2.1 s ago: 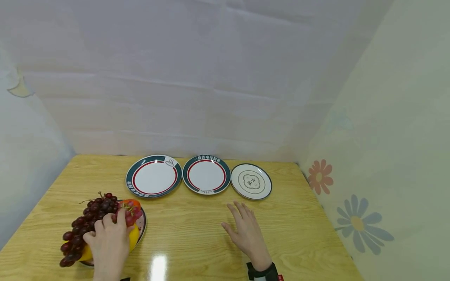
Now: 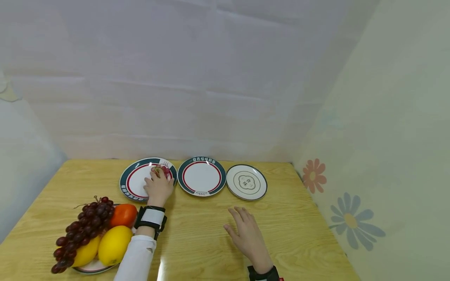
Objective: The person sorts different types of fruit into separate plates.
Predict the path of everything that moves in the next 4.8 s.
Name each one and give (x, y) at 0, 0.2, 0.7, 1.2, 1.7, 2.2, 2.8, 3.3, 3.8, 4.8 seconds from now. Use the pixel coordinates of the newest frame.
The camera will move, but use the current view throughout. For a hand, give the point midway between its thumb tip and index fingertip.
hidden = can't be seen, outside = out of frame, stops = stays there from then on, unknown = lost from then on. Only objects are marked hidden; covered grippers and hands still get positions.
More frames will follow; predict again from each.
large bunch of dark purple grapes: (83, 231) (83, 231) (83, 231) (83, 231) (88, 224) (91, 216) (137, 168) (135, 178) (130, 182) (128, 184)
left hand: (170, 175) (173, 181) (154, 201) (100, 214) (96, 217) (100, 209) (142, 163) (144, 169) (153, 178) (138, 228)

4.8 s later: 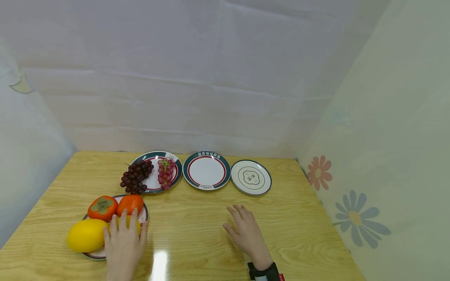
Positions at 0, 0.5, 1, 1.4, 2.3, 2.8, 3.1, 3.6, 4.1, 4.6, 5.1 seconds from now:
yellow lemon: (125, 232) (125, 231) (146, 221) (194, 224) (217, 181) (211, 178) stops
yellow lemon: (88, 236) (88, 236) (88, 236) (88, 236) (88, 236) (88, 236) (88, 236) (88, 236) (88, 236) (91, 231) (158, 214)
left hand: (145, 218) (140, 228) (156, 219) (197, 221) (192, 218) (185, 219) (183, 218) (178, 218) (126, 217) (103, 225) (168, 212)

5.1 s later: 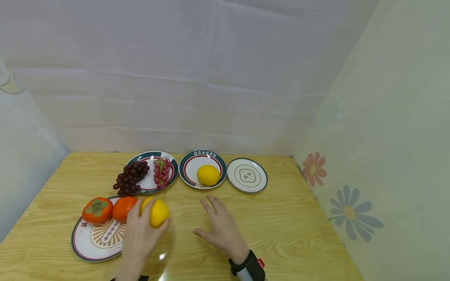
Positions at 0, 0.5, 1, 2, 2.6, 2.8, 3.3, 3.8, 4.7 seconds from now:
yellow lemon: (155, 213) (190, 223) (205, 193) (207, 176) stops
orange persimmon: (124, 208) (124, 208) (124, 208) (124, 208) (124, 208) (124, 208) (124, 208) (126, 206) (146, 209)
left hand: (165, 212) (195, 219) (189, 219) (184, 219) (180, 218) (178, 217) (171, 215) (142, 209) (156, 211)
right hand: (200, 216) (190, 224) (207, 194) (209, 176) (215, 194) (216, 201) (218, 209) (218, 210) (211, 211)

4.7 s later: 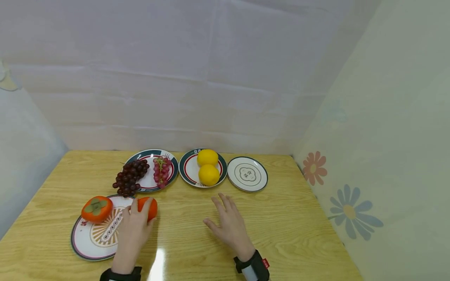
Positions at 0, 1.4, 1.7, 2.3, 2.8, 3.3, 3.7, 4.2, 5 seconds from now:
orange persimmon: (146, 208) (224, 196) (246, 181) (252, 180) (252, 182) (258, 183) stops
orange persimmon with green leaves: (97, 209) (97, 209) (97, 209) (97, 209) (97, 209) (97, 209) (97, 209) (98, 208) (162, 205)
left hand: (157, 210) (194, 215) (185, 214) (178, 214) (176, 214) (175, 214) (145, 206) (111, 210) (172, 203)
right hand: (212, 210) (226, 196) (247, 179) (253, 179) (249, 178) (231, 199) (226, 208) (225, 209) (217, 212)

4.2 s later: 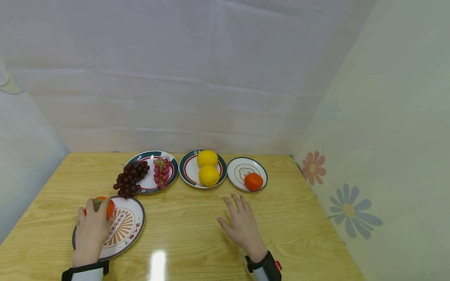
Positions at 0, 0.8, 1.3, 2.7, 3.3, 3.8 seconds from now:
orange persimmon with green leaves: (99, 209) (163, 205) (204, 224) (242, 176) stops
left hand: (112, 211) (172, 204) (212, 219) (191, 214) stops
right hand: (225, 209) (217, 212) (204, 224) (242, 175) stops

